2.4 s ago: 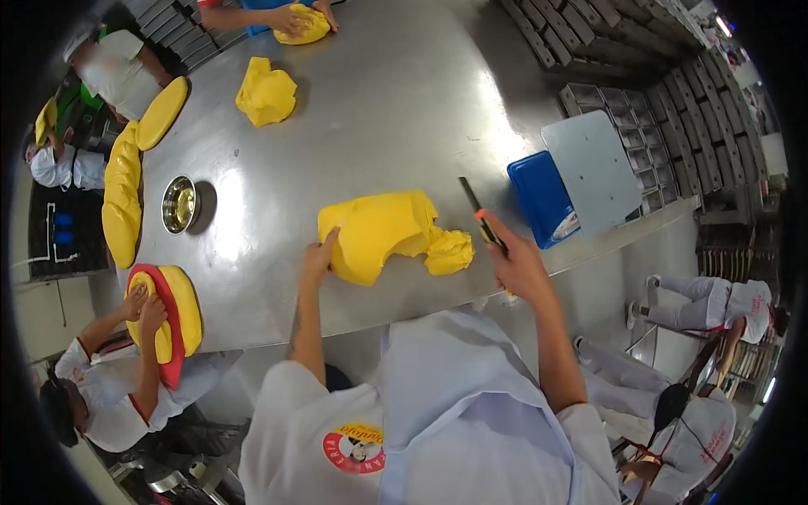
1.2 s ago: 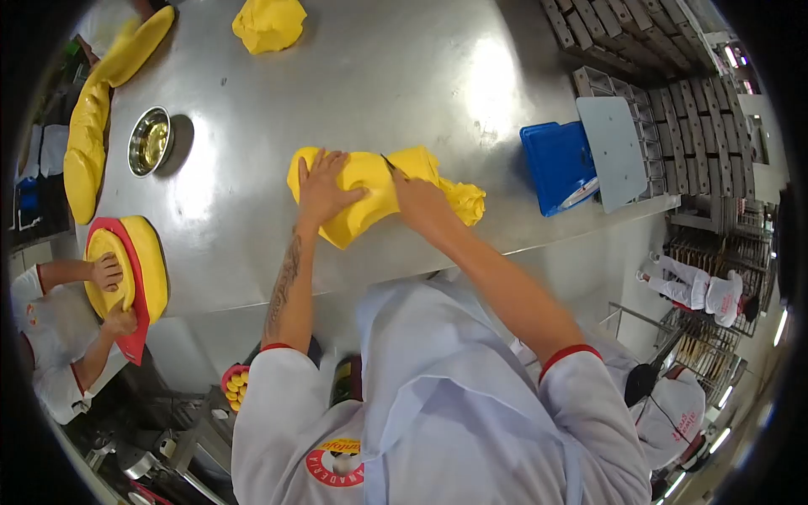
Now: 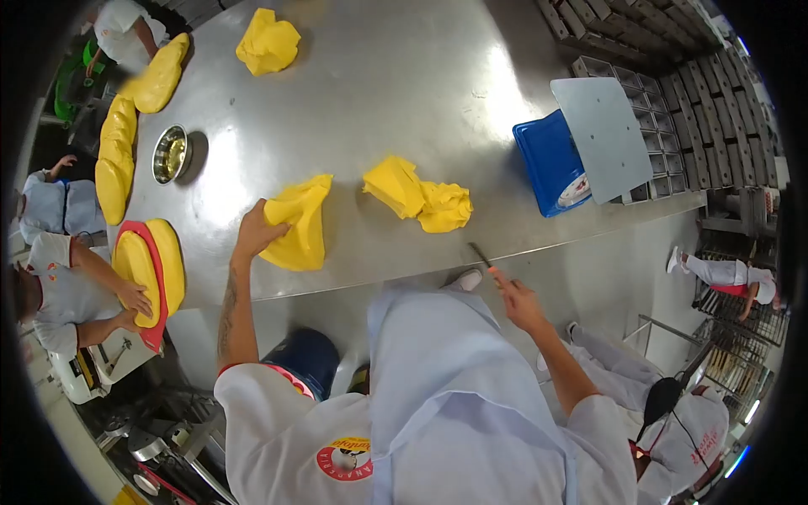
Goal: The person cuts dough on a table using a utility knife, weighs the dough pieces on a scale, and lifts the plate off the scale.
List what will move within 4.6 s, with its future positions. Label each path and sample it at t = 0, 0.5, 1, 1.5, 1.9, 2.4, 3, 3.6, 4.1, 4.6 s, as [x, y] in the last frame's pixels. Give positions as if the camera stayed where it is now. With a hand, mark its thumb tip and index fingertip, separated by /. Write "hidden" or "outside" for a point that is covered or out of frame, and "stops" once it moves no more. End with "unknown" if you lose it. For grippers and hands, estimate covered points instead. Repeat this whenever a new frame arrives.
orange and black utility knife: [490, 268] [574, 296] [583, 358] [576, 343] [558, 340] [571, 318] [544, 276] [416, 217] [425, 271] [447, 267]
large yellow dough slab: [295, 225] [445, 142] [608, 115] stops
medium yellow dough offcut: [394, 184] [394, 184] [394, 184] [394, 184] [394, 184] [394, 184] [405, 186] [388, 211] [378, 216] [383, 215]
small yellow dough piece: hidden hidden hidden hidden hidden hidden hidden hidden [343, 235] [291, 264]
left hand: [284, 227]/[272, 209] [492, 128]/[476, 58] [666, 114]/[659, 98] [659, 113]/[671, 82] [478, 160]/[465, 144] [424, 239]/[417, 230] [416, 184]/[397, 155] [377, 237]/[363, 214] [342, 242]/[341, 233] [283, 270]/[285, 258]
right hand: [505, 292]/[496, 268] [565, 313]/[577, 297] [576, 360]/[590, 353] [569, 347]/[580, 340] [554, 344]/[562, 336] [566, 328]/[574, 316] [547, 301]/[549, 276] [439, 254]/[427, 219] [444, 292]/[417, 267] [469, 288]/[446, 267]

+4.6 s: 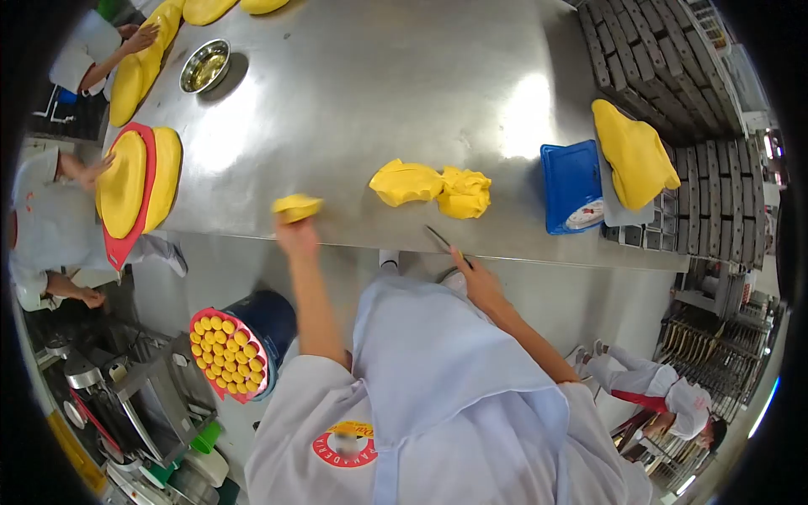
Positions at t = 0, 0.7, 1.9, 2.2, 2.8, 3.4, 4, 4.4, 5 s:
orange and black utility knife: [453, 250] [587, 323] [539, 339] [520, 353] [547, 325] [420, 239] [450, 253] [571, 287] [577, 346]
small yellow dough piece: [297, 207] [669, 162] hidden hidden hidden hidden hidden hidden hidden
small yellow dough piece: hidden hidden hidden hidden hidden [370, 213] [310, 224] [575, 120] [679, 180]
left hand: [286, 210]/[292, 199] [665, 176]/[671, 154] [438, 186]/[431, 160] [405, 166]/[396, 148] [399, 195]/[379, 173] [363, 211]/[358, 206] [300, 222]/[301, 217] [583, 135]/[569, 98] [676, 191]/[685, 173]
right hand: [467, 277]/[454, 249] [573, 336]/[592, 327] [533, 341]/[543, 335] [518, 352]/[529, 345] [544, 341]/[552, 324] [439, 263]/[417, 233] [467, 276]/[449, 249] [560, 307]/[577, 287] [566, 356]/[580, 347]

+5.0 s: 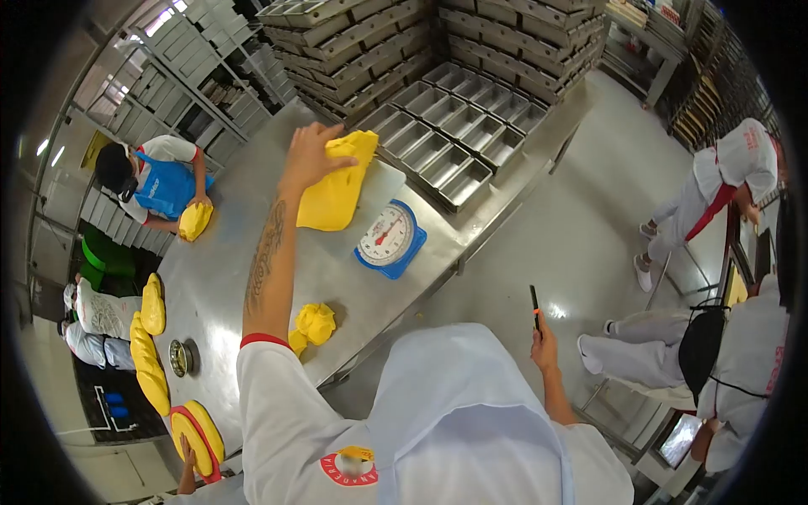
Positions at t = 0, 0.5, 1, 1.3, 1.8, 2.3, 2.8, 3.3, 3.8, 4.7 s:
orange and black utility knife: [537, 313] [541, 327] [548, 346] [543, 343] [534, 342] [523, 331] [510, 318] [512, 322] [496, 263] [554, 387]
large yellow dough slab: [335, 184] [335, 184] [335, 184] [335, 184] [325, 174] [191, 182] [205, 305] stops
flat metal scale plate: [362, 192] [362, 192] [362, 192] [362, 192] [362, 192] [362, 192] [362, 192] [362, 192] [362, 192] [350, 235]
left hand: [348, 155]/[338, 132] [336, 133]/[333, 127] [340, 126]/[330, 109] [355, 160]/[333, 132] [347, 179]/[327, 152] [144, 211]/[152, 199] [203, 338]/[209, 342] [307, 323]/[310, 314] [369, 324]/[353, 312] [342, 273]/[337, 261]
right hand: [538, 331]/[540, 312] [540, 341]/[544, 326] [543, 355]/[549, 341] [540, 353]/[545, 338] [530, 350]/[537, 337] [524, 334]/[530, 319] [506, 330]/[511, 316] [510, 333]/[512, 318] [501, 278]/[503, 278] [541, 395]/[543, 396]

